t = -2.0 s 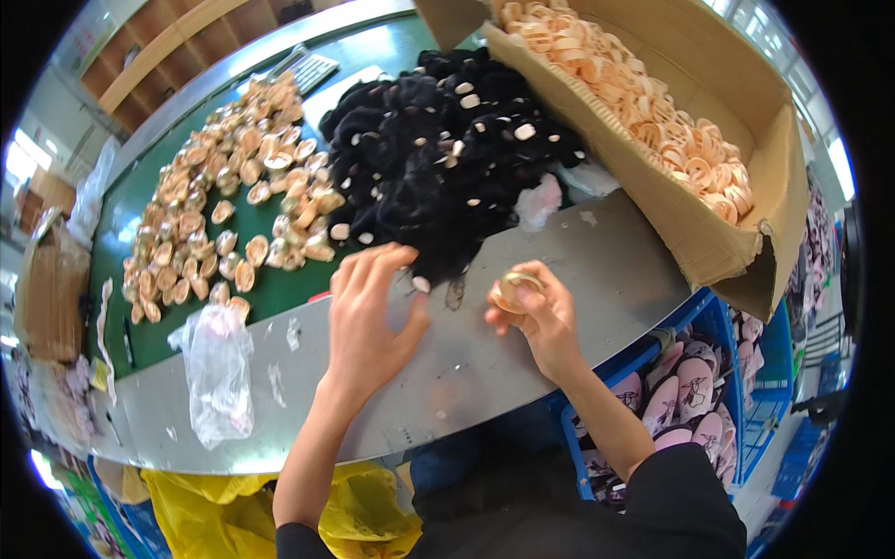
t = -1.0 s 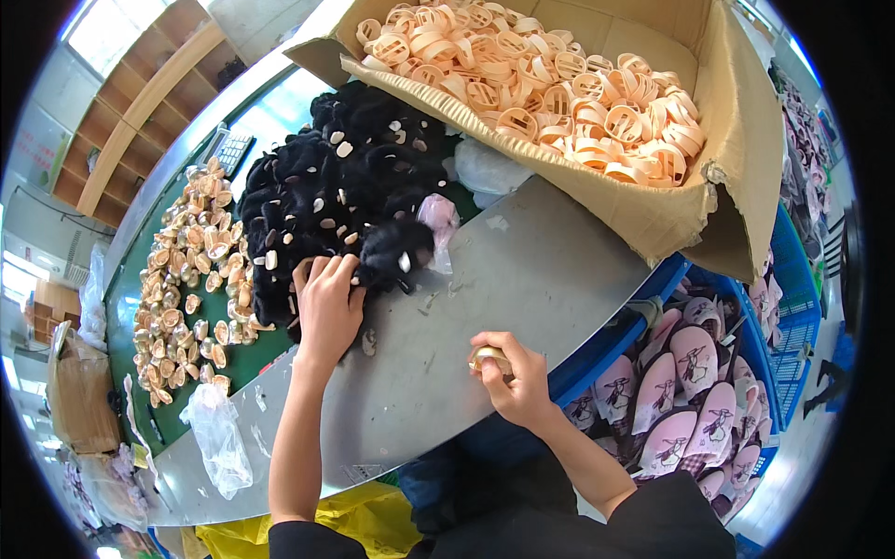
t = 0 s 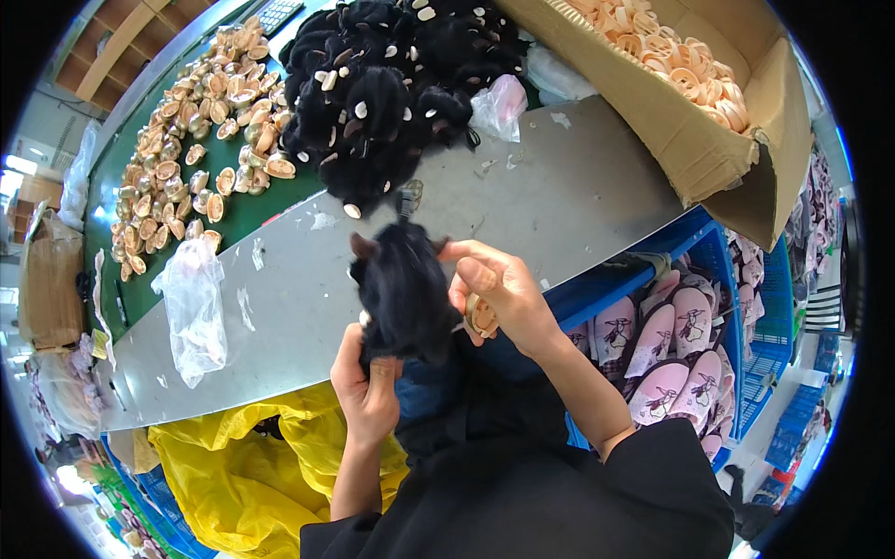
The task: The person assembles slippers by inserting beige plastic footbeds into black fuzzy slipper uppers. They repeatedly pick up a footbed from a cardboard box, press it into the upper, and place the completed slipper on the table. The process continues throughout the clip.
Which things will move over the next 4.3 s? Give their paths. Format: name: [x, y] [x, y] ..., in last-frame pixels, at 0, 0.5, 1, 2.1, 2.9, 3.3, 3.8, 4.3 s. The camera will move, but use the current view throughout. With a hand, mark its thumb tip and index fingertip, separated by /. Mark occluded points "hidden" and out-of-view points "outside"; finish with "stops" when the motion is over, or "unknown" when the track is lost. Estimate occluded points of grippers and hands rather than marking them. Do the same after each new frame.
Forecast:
black fuzzy plush cover with brown horns: [404, 293] [410, 316] [435, 328] [425, 378] [434, 380] [424, 365] stops
gold and beige domed plastic insert: [481, 314] [488, 326] [494, 315] [484, 339] [480, 332] [480, 335] [479, 339] [478, 342]
left hand: [388, 344]/[392, 338] [391, 354]/[401, 330] [419, 358]/[415, 334] [393, 351]/[407, 327] [420, 392]/[428, 345] [444, 366]/[427, 326] [421, 347]/[417, 325] [420, 344]/[420, 326]
right hand: [468, 262]/[438, 256] [492, 320]/[450, 288] [453, 316]/[447, 310] [440, 348]/[446, 345] [439, 330]/[449, 330] [461, 318]/[461, 301] [458, 340]/[451, 313] [452, 347]/[451, 320]

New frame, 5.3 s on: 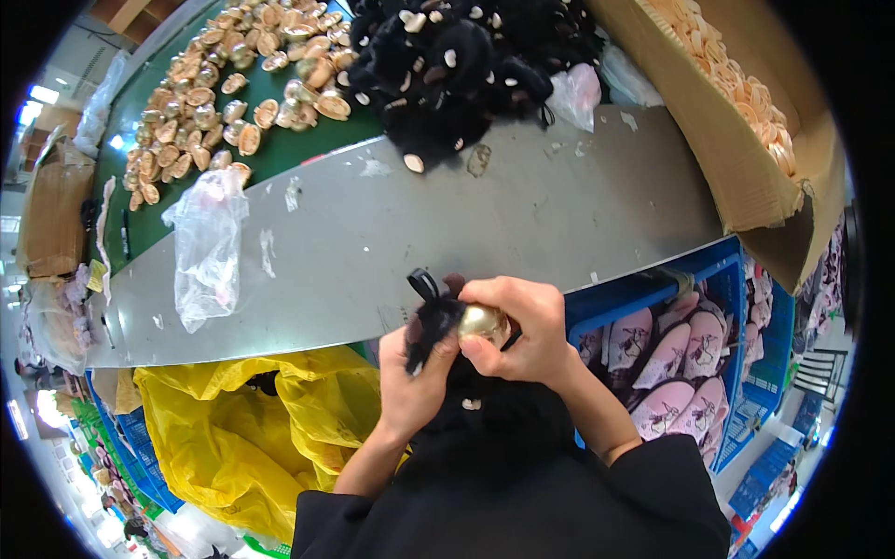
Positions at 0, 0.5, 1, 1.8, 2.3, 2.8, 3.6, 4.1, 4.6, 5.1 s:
black fuzzy plush cover with brown horns: [445, 342] [469, 365] [449, 342] [460, 331] [456, 318] [445, 317] [444, 380] [468, 400] [420, 380] [474, 324]
gold and beige domed plastic insert: [482, 327] [493, 302] [489, 315] [488, 311] [486, 300] [466, 297] [487, 387] hidden hidden hidden
left hand: [455, 327]/[459, 307] [440, 370]/[460, 314] [443, 326]/[445, 302] [451, 317]/[453, 311] [459, 305]/[462, 291] [462, 309]/[448, 303] [450, 388]/[442, 363] [472, 412]/[432, 404] [447, 399]/[393, 368] [470, 372]/[439, 271]
right hand: [461, 337]/[464, 295] [470, 313]/[472, 288] [478, 324]/[469, 287] [457, 311]/[482, 274] [461, 296]/[476, 264] [462, 287]/[460, 265] [489, 417]/[462, 369] [475, 407]/[504, 390] [435, 431]/[458, 405] [495, 352]/[494, 337]

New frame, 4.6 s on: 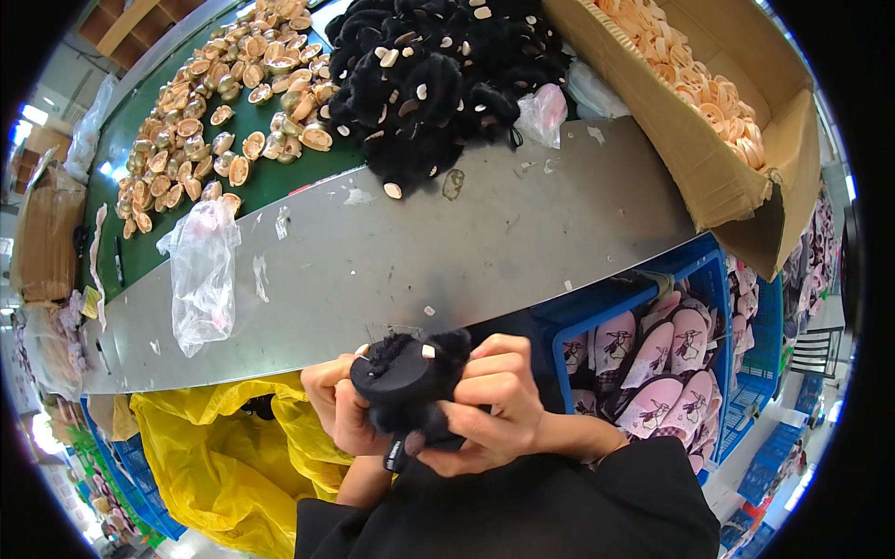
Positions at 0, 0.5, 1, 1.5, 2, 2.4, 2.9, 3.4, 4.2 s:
black fuzzy plush cover with brown horns: [407, 387] [453, 334] [451, 316] [424, 313] [422, 316] [423, 324] [417, 366] [418, 359] [412, 297]
beige plastic retaining ring: hidden hidden hidden hidden [659, 30] [483, 310] [454, 359] [455, 358] [430, 308]
left hand: [433, 402]/[382, 378] [451, 376]/[419, 288] [454, 333]/[428, 288] [429, 327]/[400, 301] [427, 332]/[399, 304] [443, 342]/[426, 307] [466, 362]/[439, 317] [439, 348]/[416, 329] [398, 318]/[399, 316]
right hand: [424, 433]/[443, 407] [475, 359]/[472, 344] [656, 47]/[662, 42] [625, 75]/[634, 73] [638, 42]/[649, 24] [486, 341]/[456, 271] [461, 375]/[432, 337] [439, 289]/[449, 327] [407, 312]/[457, 317]

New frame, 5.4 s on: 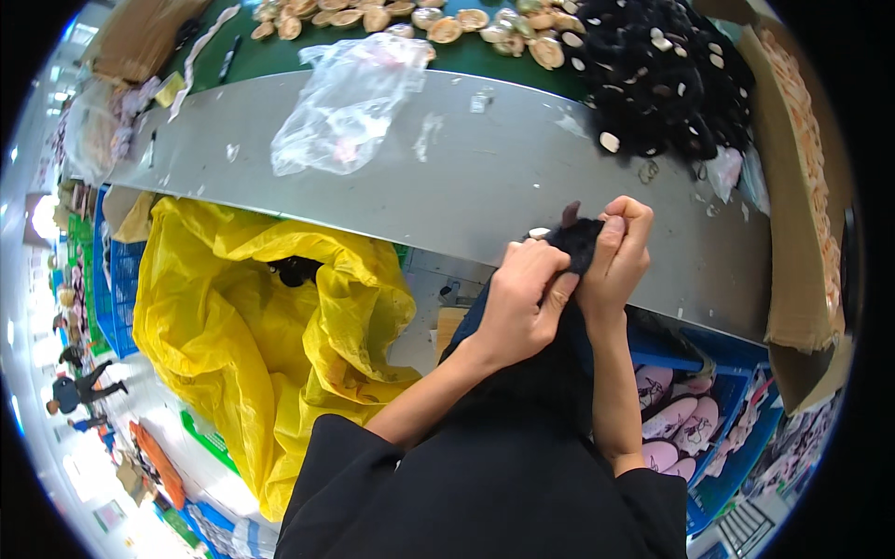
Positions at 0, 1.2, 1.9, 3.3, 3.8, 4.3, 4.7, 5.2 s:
gold and beige domed plastic insert: hidden [502, 28] [564, 141] [686, 303] [623, 305] [626, 303] [629, 301] [646, 306]
black fuzzy plush cover with brown horns: hidden hidden [683, 98] [717, 112] [573, 230] [605, 271] [590, 271] [623, 272]
left hand: [570, 276]/[561, 271] [510, 45]/[510, 16] [577, 120]/[570, 112] [701, 122]/[703, 99] [560, 185]/[595, 206] [556, 268]/[525, 193] [562, 272]/[563, 235] [590, 356]/[595, 276]
right hand: [612, 214]/[608, 209] [650, 266]/[648, 267] [638, 257]/[642, 245] [687, 280]/[686, 271] [593, 291]/[604, 278] [589, 296]/[595, 266] [595, 283]/[583, 270] [617, 277]/[612, 260]

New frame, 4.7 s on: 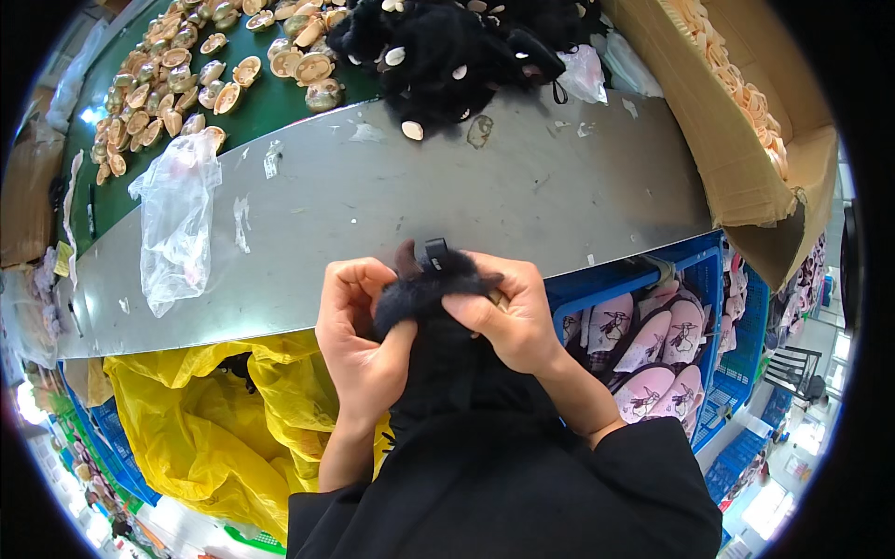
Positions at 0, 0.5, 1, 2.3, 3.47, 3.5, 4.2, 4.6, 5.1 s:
gold and beige domed plastic insert: [496, 302] [520, 298] [534, 313] [499, 292] [532, 305] [525, 306] [491, 294] [451, 293] [491, 307]
black fuzzy plush cover with brown horns: [434, 293] [471, 277] [436, 295] [423, 325] [402, 299] [402, 299] [416, 309] [410, 307] [441, 358]
left hand: [410, 303]/[387, 269] [472, 382]/[445, 293] [446, 342]/[428, 286] [354, 303]/[362, 257] [435, 294]/[411, 257] [436, 294]/[411, 257] [431, 307]/[425, 283] [423, 307]/[429, 297] [409, 353]/[437, 292]
right hand: [445, 304]/[430, 292] [467, 285]/[458, 265] [479, 311]/[483, 292] [451, 289]/[461, 306] [523, 287]/[495, 255] [524, 291]/[487, 262] [469, 288]/[478, 254] [424, 329]/[427, 259] [461, 333]/[465, 295]

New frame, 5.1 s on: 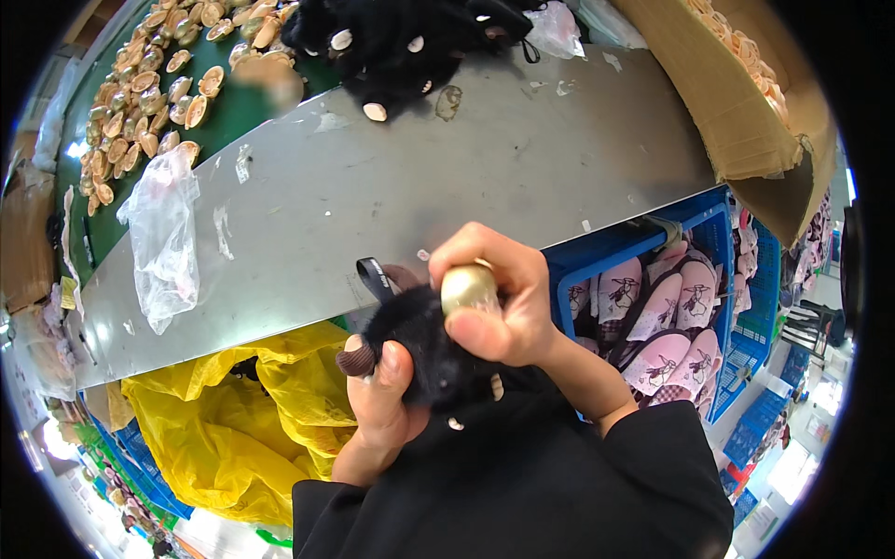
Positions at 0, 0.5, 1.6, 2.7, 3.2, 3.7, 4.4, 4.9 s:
gold and beige domed plastic insert: [468, 291] [476, 261] [484, 270] [502, 298] [496, 305] [501, 291] [496, 338] [503, 343]
black fuzzy plush cover with brown horns: [424, 349] [440, 308] [439, 309] [453, 301] [450, 310] [465, 298] [463, 332] [470, 331]
left hand: [381, 348]/[416, 278] [466, 334]/[450, 278] [442, 319]/[451, 284] [467, 304]/[472, 276] [460, 318]/[452, 302] [488, 307]/[458, 303] [468, 337]/[455, 317] [473, 339]/[463, 328]
right hand: [438, 322]/[440, 280] [470, 275]/[452, 245] [468, 288]/[464, 241] [472, 336]/[499, 260] [452, 326]/[482, 268] [480, 289]/[490, 241] [531, 355]/[446, 298] [530, 370]/[457, 291]

